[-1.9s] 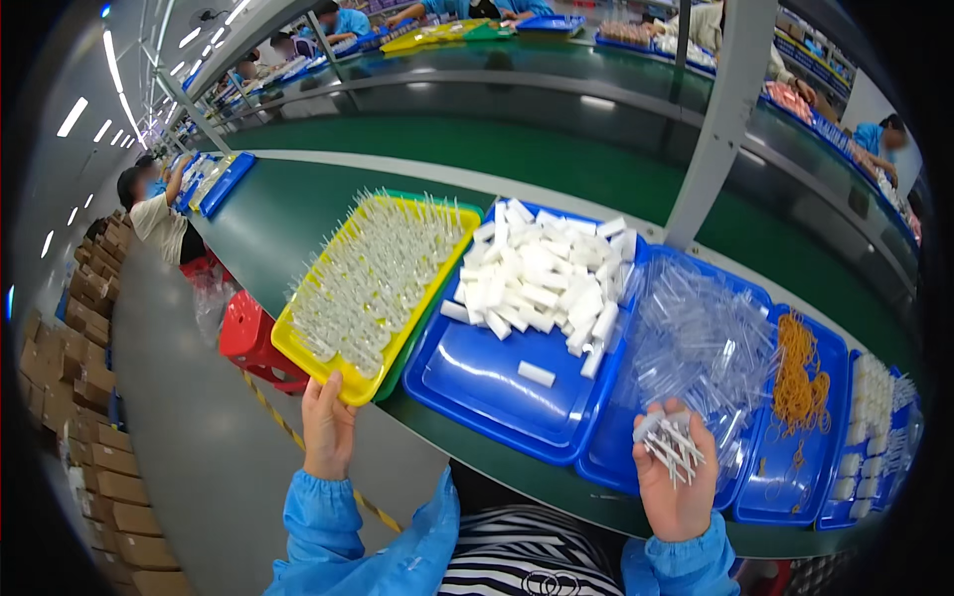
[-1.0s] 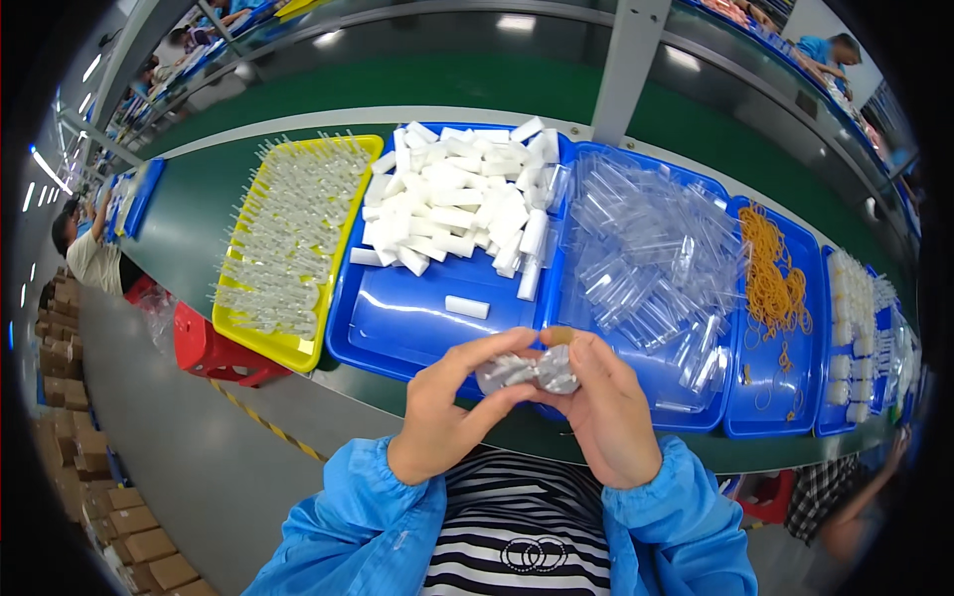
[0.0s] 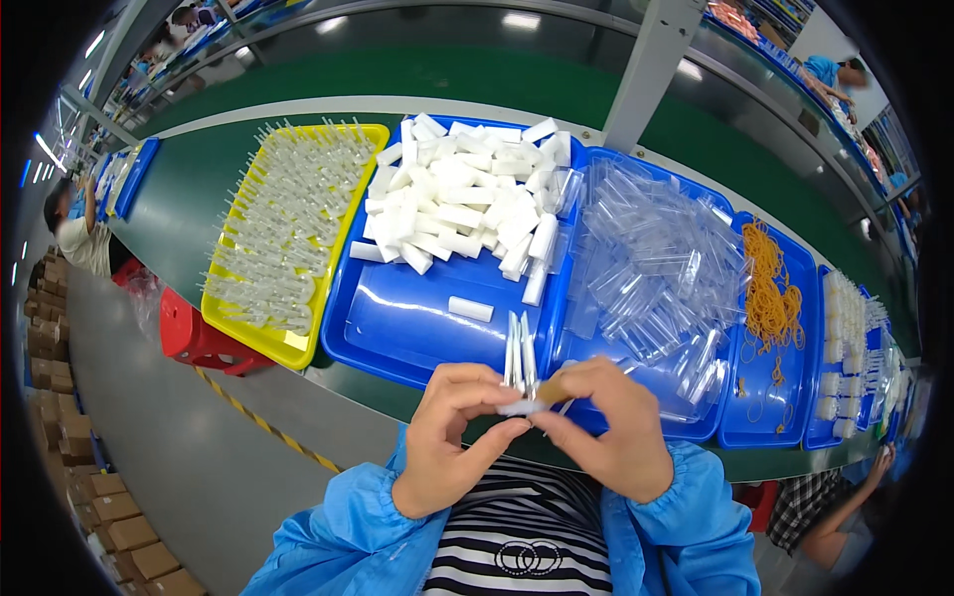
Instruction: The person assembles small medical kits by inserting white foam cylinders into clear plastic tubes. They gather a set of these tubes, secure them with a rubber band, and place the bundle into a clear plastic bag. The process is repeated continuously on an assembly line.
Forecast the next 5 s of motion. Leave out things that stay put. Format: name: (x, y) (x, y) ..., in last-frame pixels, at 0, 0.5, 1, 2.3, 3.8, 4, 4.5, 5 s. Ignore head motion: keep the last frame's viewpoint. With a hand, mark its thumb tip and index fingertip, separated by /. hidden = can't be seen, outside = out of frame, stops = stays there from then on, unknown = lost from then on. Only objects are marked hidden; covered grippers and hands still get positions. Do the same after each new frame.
round holder with white prongs: (520, 380) (430, 367) (491, 403) (433, 359) (445, 375) (417, 361) (464, 402) (460, 396)
white foam cylinder: (471, 308) (492, 326) (518, 348) (445, 348) (455, 363) (430, 351) hidden hidden
pair of white foam cylinders: hidden hidden hidden hidden hidden hidden (479, 324) (469, 389)
left hand: (513, 424)/(505, 392) (439, 401)/(421, 384) (485, 439)/(500, 426) (435, 387)/(421, 372) (445, 411)/(421, 396) (418, 396)/(411, 384) (452, 439)/(462, 435) (466, 435)/(428, 395)
right hand: (542, 417)/(549, 385) (479, 331)/(466, 311) (530, 342)/(535, 312) (519, 315)/(485, 290) (504, 347)/(493, 312) (503, 355)/(488, 344) (480, 328)/(484, 291) (467, 389)/(478, 316)

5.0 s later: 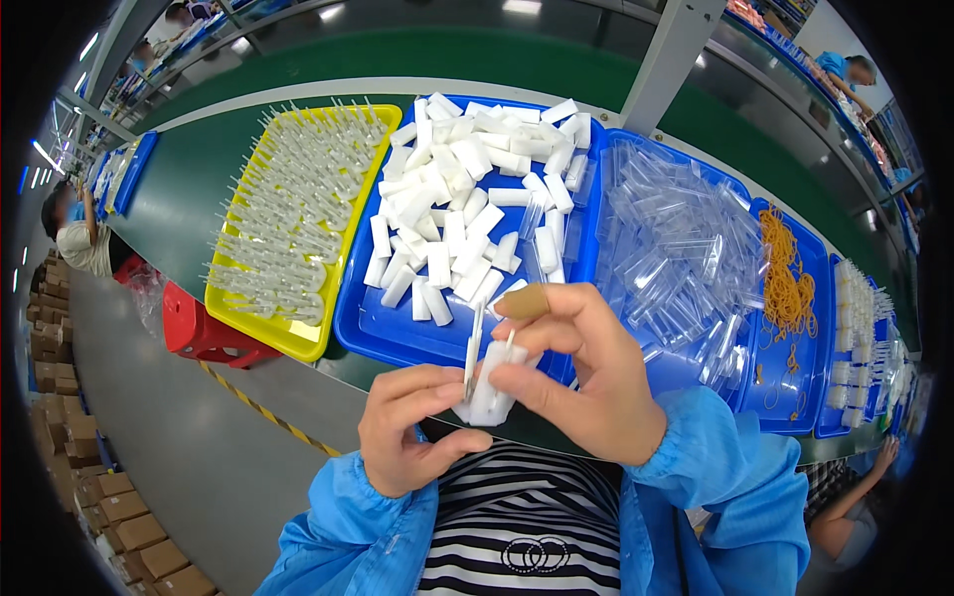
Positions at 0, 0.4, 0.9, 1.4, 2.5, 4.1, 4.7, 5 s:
round holder with white prongs: (490, 387) (441, 354) (490, 390) (491, 386) (458, 366) (526, 380) (569, 374) (562, 379)
pair of white foam cylinders: (499, 380) (453, 345) hidden hidden hidden hidden hidden hidden
pair of white foam cylinders: hidden hidden (524, 308) (534, 335) hidden hidden hidden hidden
left hand: (493, 428)/(455, 387) (443, 388)/(440, 374) (475, 435)/(499, 428) (481, 428)/(494, 419) (467, 406)/(474, 395) (502, 436)/(508, 418) (544, 420)/(526, 368) (549, 419)/(538, 378)
right hand: (501, 381)/(510, 302) (553, 347)/(550, 336) (525, 300)/(528, 272) (528, 353)/(534, 311) (514, 326)/(499, 306) (555, 382)/(570, 348) (594, 397)/(614, 337) (579, 398)/(588, 338)

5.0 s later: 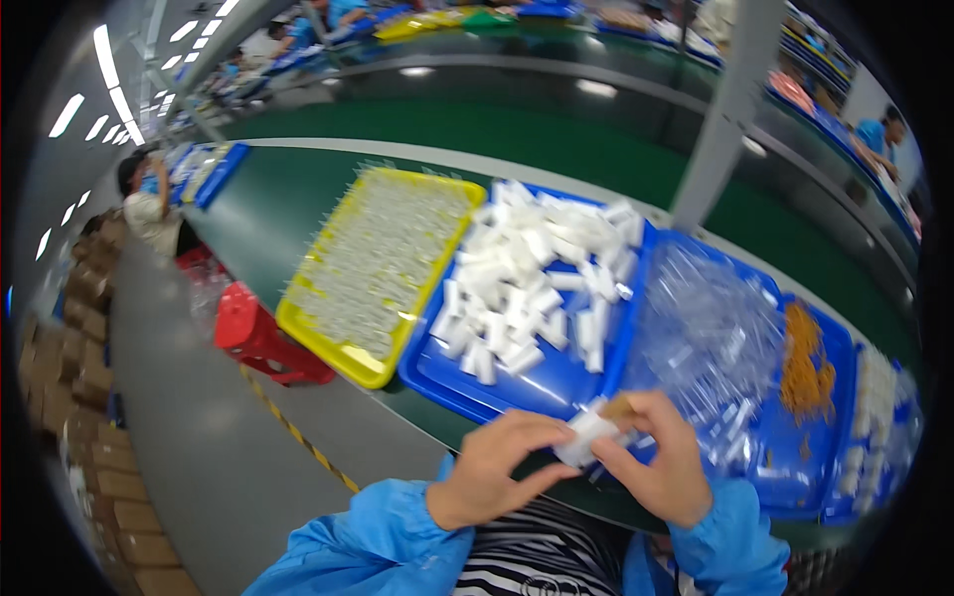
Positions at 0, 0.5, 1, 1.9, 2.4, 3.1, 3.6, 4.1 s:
round holder with white prongs: (587, 437) (604, 446) (609, 443) (631, 445) (625, 440) (627, 440) (624, 441) (638, 454)
clear plastic tube: hidden hidden hidden (697, 436) (680, 434) (664, 450) (660, 456) (643, 468)
left hand: (570, 471)/(568, 431) (598, 475)/(613, 443) (583, 467)/(594, 434) (616, 462)/(627, 434) (611, 457)/(620, 430) (621, 461)/(630, 436) (612, 465)/(624, 440) (603, 479)/(604, 449)
right hand: (599, 455)/(615, 406) (631, 476)/(639, 438) (750, 446)/(753, 429) (695, 446)/(719, 405) (682, 449)/(705, 412) (669, 462)/(687, 441) (658, 468)/(669, 439) (658, 473)/(683, 429)

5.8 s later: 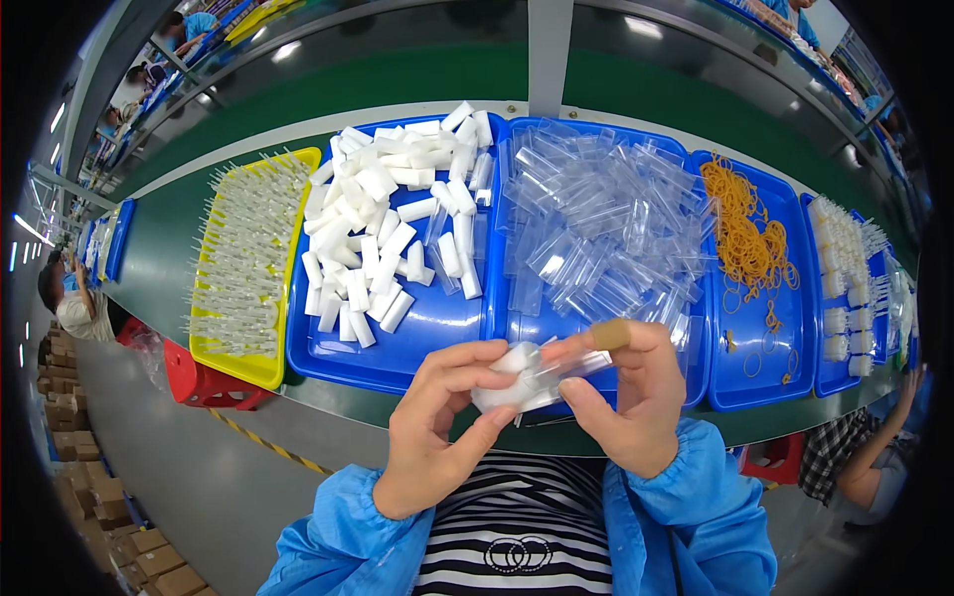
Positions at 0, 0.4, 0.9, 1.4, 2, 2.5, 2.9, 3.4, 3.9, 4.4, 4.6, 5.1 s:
round holder with white prongs: (514, 381) (512, 376) (508, 386) (516, 379) (548, 374) (550, 385) (564, 378) (537, 382) (533, 379) (522, 370) (439, 346) (511, 370)
clear plastic tube: (572, 368) (578, 356) (557, 384) (560, 378) (592, 354) (563, 402) hidden hidden hidden hidden hidden hidden
left hand: (511, 411)/(507, 371) (514, 397)/(503, 366) (514, 409)/(508, 381) (512, 391)/(508, 371) (528, 401)/(535, 363) (520, 430)/(514, 384) (541, 410)/(542, 363) (520, 415)/(521, 369) (524, 415)/(532, 377) (504, 400)/(504, 358) (420, 363)/(422, 317) (486, 398)/(486, 353)
right hand: (561, 387)/(584, 333) (567, 374)/(589, 323) (557, 388)/(562, 353) (555, 392)/(566, 360) (605, 355)/(619, 313) (573, 417)/(588, 365) (590, 412)/(609, 378) (563, 420)/(574, 376) (552, 411)/(562, 382) (561, 389)/(567, 346) (619, 329)/(623, 301) (599, 345)/(609, 284)

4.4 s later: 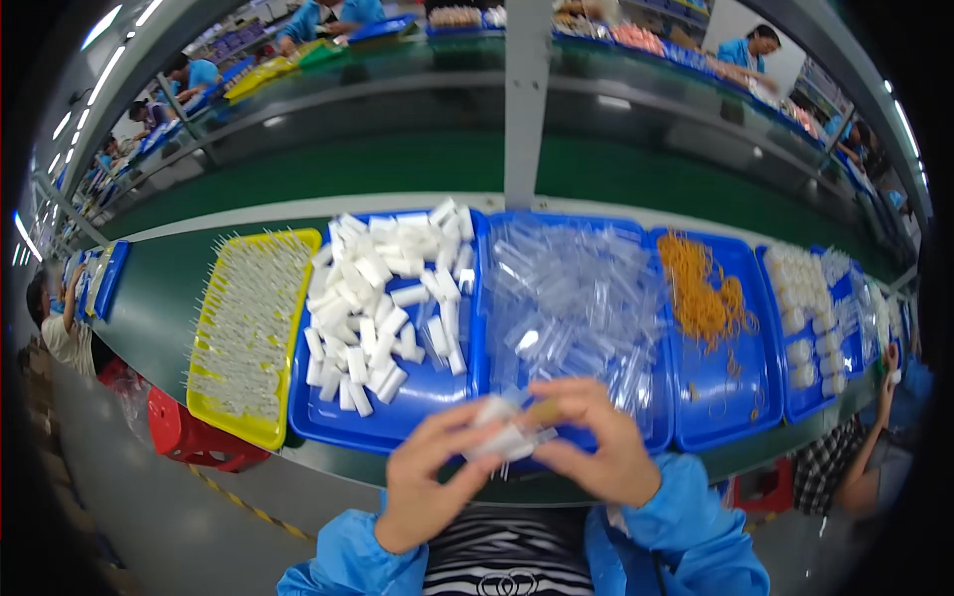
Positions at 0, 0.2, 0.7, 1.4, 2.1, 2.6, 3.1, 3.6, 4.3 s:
round holder with white prongs: (505, 431) (433, 413) (496, 431) (512, 444) (524, 433) (522, 442) (500, 437) (528, 437) (511, 438)
clear plastic tube: hidden hidden (582, 387) (555, 439) (563, 410) (534, 442) hidden hidden hidden
clear plastic tube: hidden hidden hidden hidden hidden hidden hidden (610, 399) (561, 430)
left hand: (490, 458)/(489, 422) (418, 427)/(417, 388) (475, 456)/(474, 418) (504, 462)/(506, 441) (506, 464)/(507, 431) (510, 481)/(490, 438) (489, 464)/(479, 430) (522, 464)/(525, 436) (509, 460)/(508, 434)
right hand: (540, 444)/(543, 409) (588, 392)/(590, 368) (570, 406)/(576, 355) (541, 453)/(557, 413) (560, 421)/(564, 397) (535, 458)/(543, 415) (634, 422)/(652, 390) (605, 401)/(622, 367) (555, 435)/(581, 399)

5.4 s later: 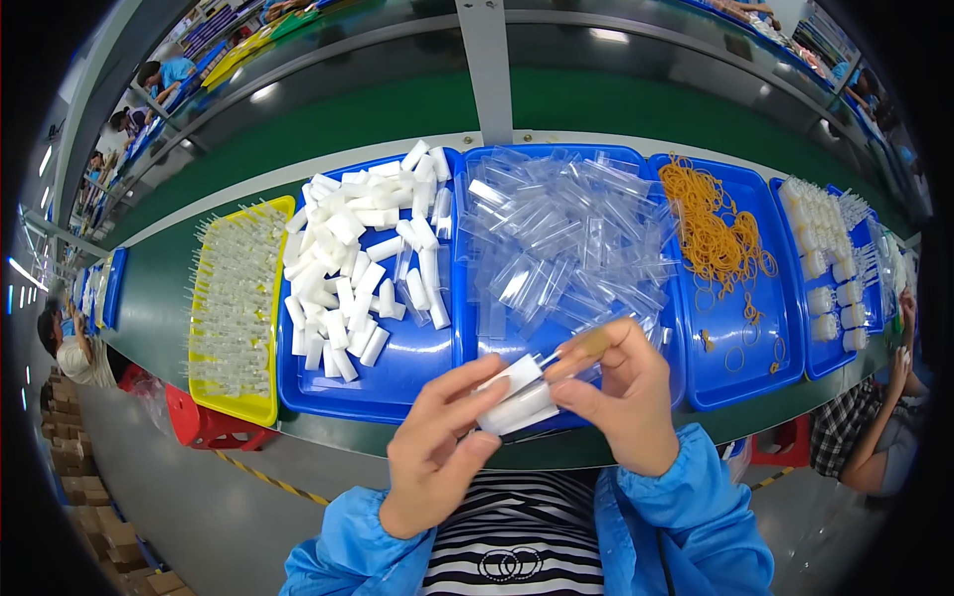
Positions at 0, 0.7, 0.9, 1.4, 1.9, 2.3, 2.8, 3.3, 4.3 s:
round holder with white prongs: (516, 398) (508, 412) (495, 400) (511, 390) (495, 395) (492, 393) (503, 398) (519, 403) (531, 431)
clear plastic tube: hidden hidden hidden (626, 344) (556, 379) (539, 397) (535, 392) (533, 410) hidden
left hand: (504, 436)/(502, 392) (494, 449)/(493, 401) (485, 430)/(483, 390) (501, 419)/(500, 387) (497, 425)/(493, 390) (500, 413)/(495, 389) (509, 429)/(508, 382) (489, 438)/(470, 394) (552, 454)/(558, 403)
right hand: (548, 396)/(571, 353) (522, 453)/(533, 396) (619, 378)/(623, 335) (629, 345)/(643, 292) (544, 400)/(567, 347) (538, 409)/(563, 366) (540, 395)/(551, 367) (539, 413)/(549, 373) (543, 467)/(541, 396)

